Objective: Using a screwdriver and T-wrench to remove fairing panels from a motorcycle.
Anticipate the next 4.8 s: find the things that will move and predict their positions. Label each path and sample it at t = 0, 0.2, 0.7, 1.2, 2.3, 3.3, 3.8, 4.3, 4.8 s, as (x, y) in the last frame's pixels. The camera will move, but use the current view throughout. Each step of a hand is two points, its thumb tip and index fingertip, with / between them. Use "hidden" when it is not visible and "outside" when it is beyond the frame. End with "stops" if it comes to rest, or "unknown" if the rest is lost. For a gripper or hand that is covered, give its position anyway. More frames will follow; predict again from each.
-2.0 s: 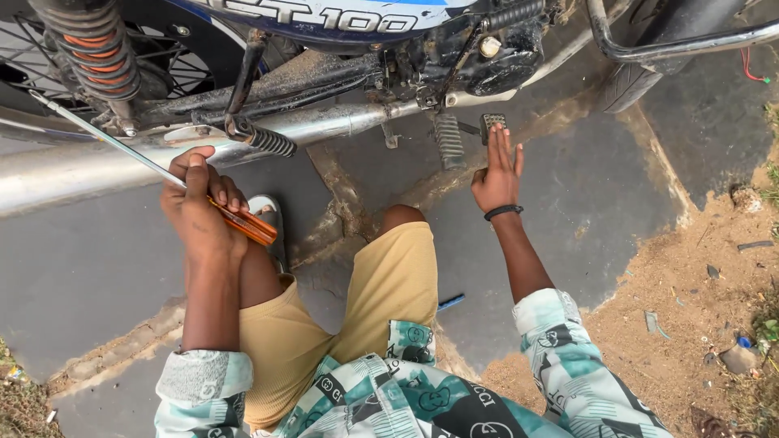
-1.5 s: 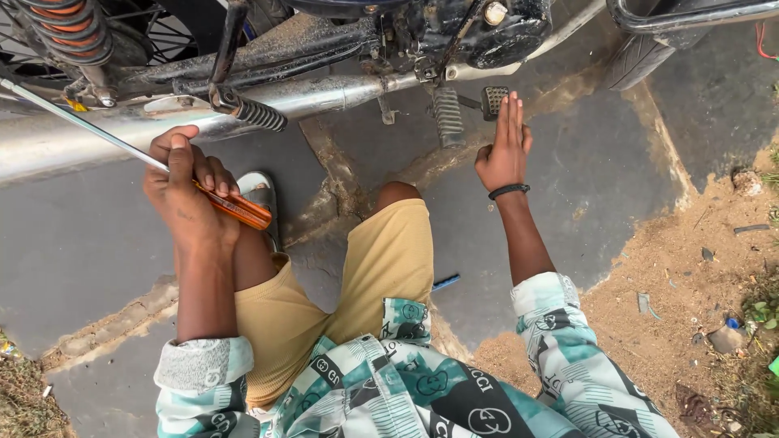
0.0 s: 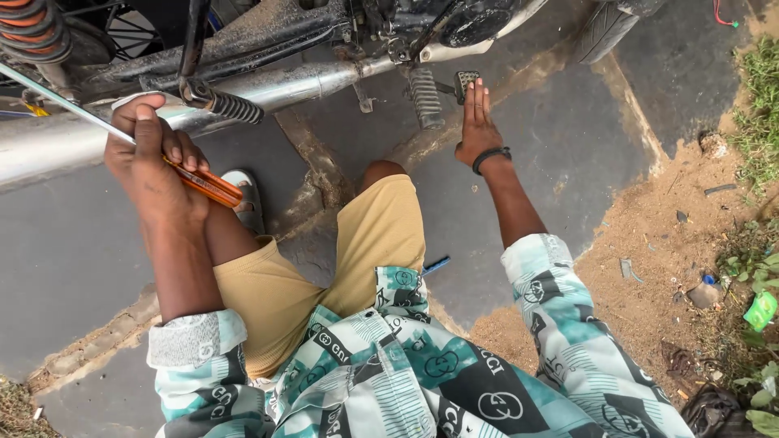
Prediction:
orange-handled screwdriver: (128, 139) (133, 118) (346, 183) (348, 142) (355, 89) (359, 94) (358, 94) (357, 92) (348, 80)
left hand: (143, 104)/(159, 107) (130, 93)/(163, 85) (350, 172)/(367, 191) (350, 177)/(358, 150) (356, 102)/(365, 85) (360, 100)/(369, 81) (359, 97)/(366, 74) (102, 22)/outside outside
right hand: (469, 142)/(474, 83) (486, 108)/(482, 72) (379, 220)/(354, 233) (382, 181)/(345, 175) (376, 134)/(357, 126) (378, 138)/(363, 133) (382, 133)/(370, 123) (362, 126)/(372, 81) (371, 121)/(353, 101)

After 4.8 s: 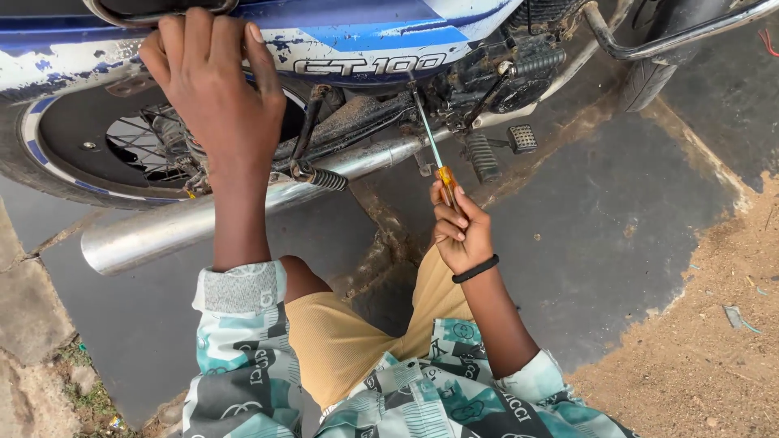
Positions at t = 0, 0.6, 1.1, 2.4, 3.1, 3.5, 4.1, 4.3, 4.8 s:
orange-handled screwdriver: (438, 161) (424, 149) (447, 144) (431, 160) (448, 151) (452, 162) (474, 166) (458, 165) (453, 169)
left hand: (244, 45)/(243, 47) (224, 8)/(241, 54) (258, 70)/(265, 59) outside outside outside (402, 161)/(394, 140) (462, 173)/(471, 181) (455, 175)/(468, 166)
right hand: (461, 189)/(444, 176) (427, 181)/(438, 155) (457, 174)/(455, 141) (446, 181)/(426, 167) (452, 179)/(462, 141) (467, 183)/(470, 151) (474, 179)/(474, 147) (466, 203)/(465, 173) (487, 209)/(477, 192)

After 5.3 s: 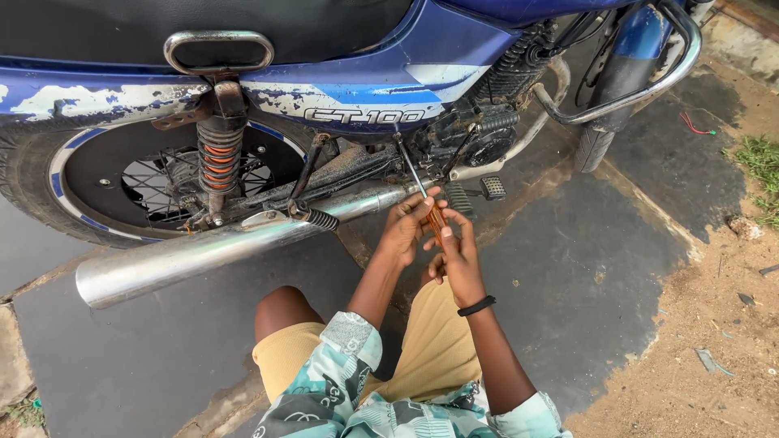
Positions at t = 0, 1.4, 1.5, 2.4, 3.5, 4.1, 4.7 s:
orange-handled screwdriver: (426, 197) (453, 220) (452, 219) (481, 258) (473, 254) (525, 44) (518, 55)
left hand: (433, 199)/(438, 192) (393, 143)/(341, 134) (399, 142)/(354, 131) (324, 112)/(276, 109) (299, 70)/(252, 76) (297, 88)/(244, 85) (278, 86)/(234, 80)
right hand: (446, 229)/(444, 215) (443, 248)/(443, 239) (443, 248)/(442, 240) (462, 279)/(465, 280) (457, 275)/(461, 278) (496, 58)/(492, 56) (487, 57)/(480, 53)

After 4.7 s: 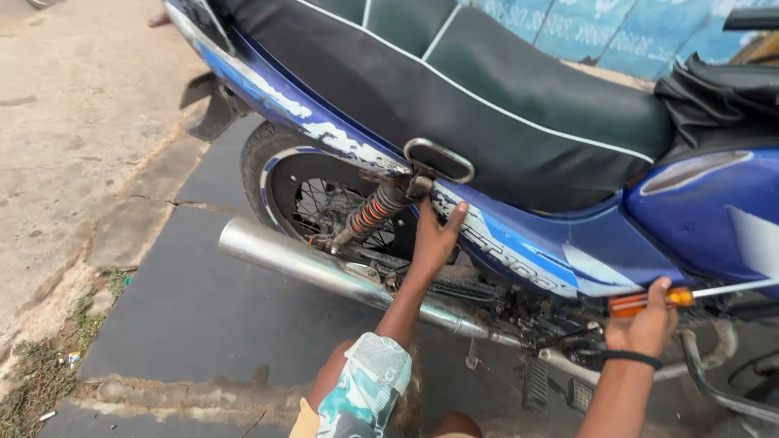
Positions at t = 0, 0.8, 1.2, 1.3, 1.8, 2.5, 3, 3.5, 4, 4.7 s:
orange-handled screwdriver: (700, 293) (720, 373) outside outside outside outside (427, 397) stops
blue CT100 side fairing panel: (548, 253) (564, 301) (609, 386) outside outside outside stops
blue-handled T-wrench: outside outside outside outside outside outside outside outside outside (476, 301)
left hand: (466, 205)/(436, 182) (503, 235)/(471, 215) (549, 293)/(521, 270) (571, 338)/(547, 314) (553, 375)/(560, 363) (498, 347)/(502, 344) (519, 274)/(529, 276) (471, 196)/(484, 168) (460, 184)/(488, 164) (456, 182)/(486, 169)
right hand: (662, 277)/(656, 268) (707, 363)/(687, 343) outside outside outside outside outside unknown

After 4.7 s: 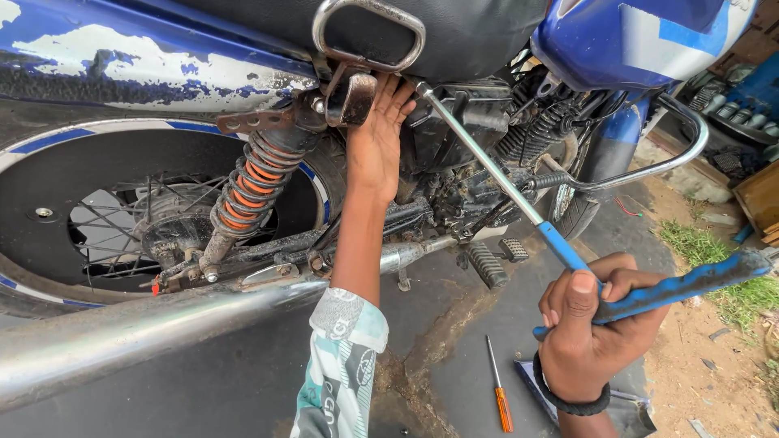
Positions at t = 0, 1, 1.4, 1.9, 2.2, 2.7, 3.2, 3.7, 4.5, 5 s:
blue-handled T-wrench: (542, 225) (516, 222) (535, 199) (516, 229) (490, 226) (523, 218) (509, 226) (514, 230) (518, 241) (511, 247)
left hand: (369, 92)/(389, 65) (407, 99)/(403, 66) (409, 105)/(395, 67) (428, 104)/(427, 73) (438, 120)/(451, 120) (452, 114)/(470, 119) (439, 114)/(458, 121) (436, 119)/(457, 127) (446, 115)/(462, 133) (433, 117)/(454, 143)
right hand: (582, 272)/(610, 291) (547, 269)/(578, 287) (554, 243)/(576, 237) (556, 264)/(513, 258) (520, 306)/(570, 285) (584, 315)/(624, 293) (564, 317)/(576, 281) (626, 326)/(541, 343) (616, 352)/(542, 354) (595, 375)/(587, 369)

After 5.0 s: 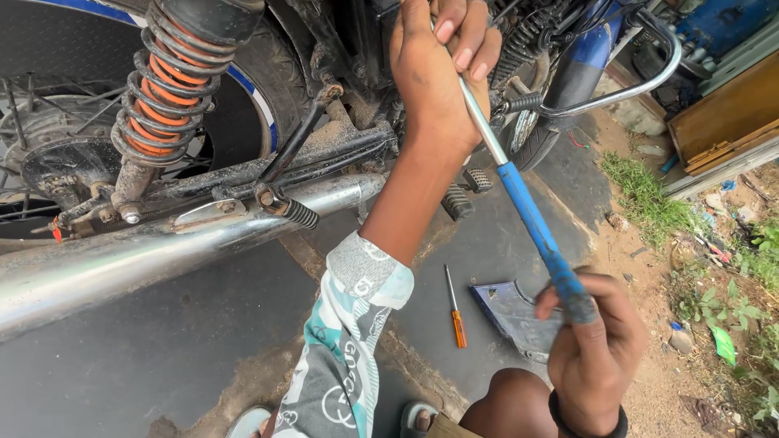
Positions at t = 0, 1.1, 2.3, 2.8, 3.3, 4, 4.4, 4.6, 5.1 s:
blue-handled T-wrench: (503, 163) (493, 167) (495, 170) (545, 195) (478, 252) (509, 260) stops
left hand: outside/(436, 20) outside/(429, 17) outside outside outside stops
right hand: (588, 302)/(573, 295) (529, 281)/(544, 234) (544, 258)/(473, 251) (618, 237)/(595, 233) (522, 255)/(506, 263) (536, 265)/(520, 274) stops

